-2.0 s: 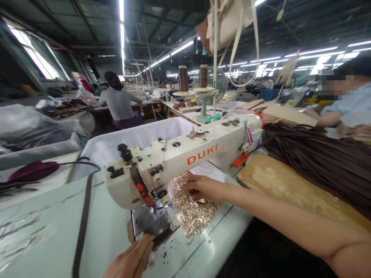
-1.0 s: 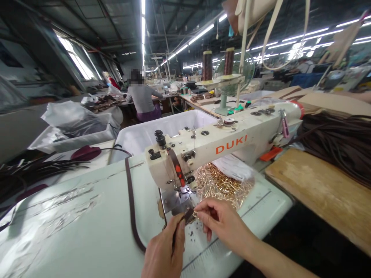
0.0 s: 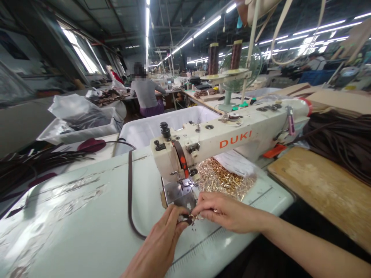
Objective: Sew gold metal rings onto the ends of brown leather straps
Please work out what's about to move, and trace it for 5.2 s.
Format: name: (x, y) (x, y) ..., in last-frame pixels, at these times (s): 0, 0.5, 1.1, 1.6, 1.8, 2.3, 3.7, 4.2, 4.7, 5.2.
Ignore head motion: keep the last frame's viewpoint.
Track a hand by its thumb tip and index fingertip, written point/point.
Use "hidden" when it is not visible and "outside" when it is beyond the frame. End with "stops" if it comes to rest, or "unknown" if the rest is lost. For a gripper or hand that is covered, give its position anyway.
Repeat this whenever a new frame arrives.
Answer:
brown leather strap: (130, 216) (129, 214) (117, 188) (137, 179) (150, 176) (164, 186) (181, 188) (181, 187) (178, 187) (178, 185)
gold metal ring clasp: (193, 218) (192, 217) (187, 200) hidden hidden hidden (186, 196) (183, 197) hidden hidden
left hand: (184, 221)/(190, 219) (186, 224)/(190, 225) (181, 200)/(183, 204) (179, 196)/(180, 196) (177, 202)/(185, 196) (173, 201)/(182, 193) (173, 193)/(181, 187) (175, 187)/(180, 187) (176, 187)/(177, 193) (174, 188)/(178, 187)
right hand: (202, 213)/(191, 218) (190, 221)/(196, 227) (187, 203)/(192, 205) (188, 200)/(185, 202) (187, 199)/(185, 203) (187, 195)/(184, 197) (193, 182)/(194, 185) (190, 185)/(189, 181) (189, 204)/(185, 206) (185, 196)/(184, 194)

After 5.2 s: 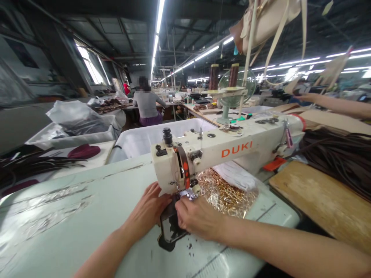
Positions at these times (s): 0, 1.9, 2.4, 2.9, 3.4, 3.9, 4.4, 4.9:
brown leather strap: (175, 198) (143, 187) (143, 185) (141, 183) (145, 183) (144, 185) stops

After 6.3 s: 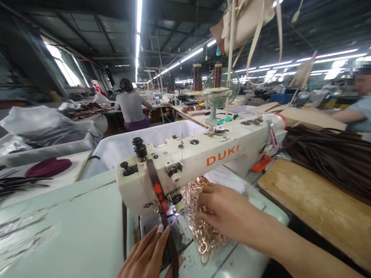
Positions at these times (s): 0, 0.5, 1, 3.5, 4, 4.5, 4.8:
brown leather strap: hidden (166, 257) (164, 253) hidden hidden hidden (179, 269)
pink thread snips: (273, 137) hidden hidden hidden hidden (184, 223) (185, 225)

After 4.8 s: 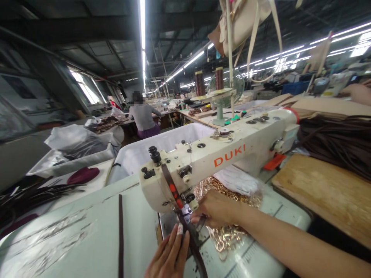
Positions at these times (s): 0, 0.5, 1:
brown leather strap: (198, 261) (203, 268) (201, 270)
left hand: (172, 258)/(191, 236) (172, 263)/(192, 235) (170, 266)/(191, 236)

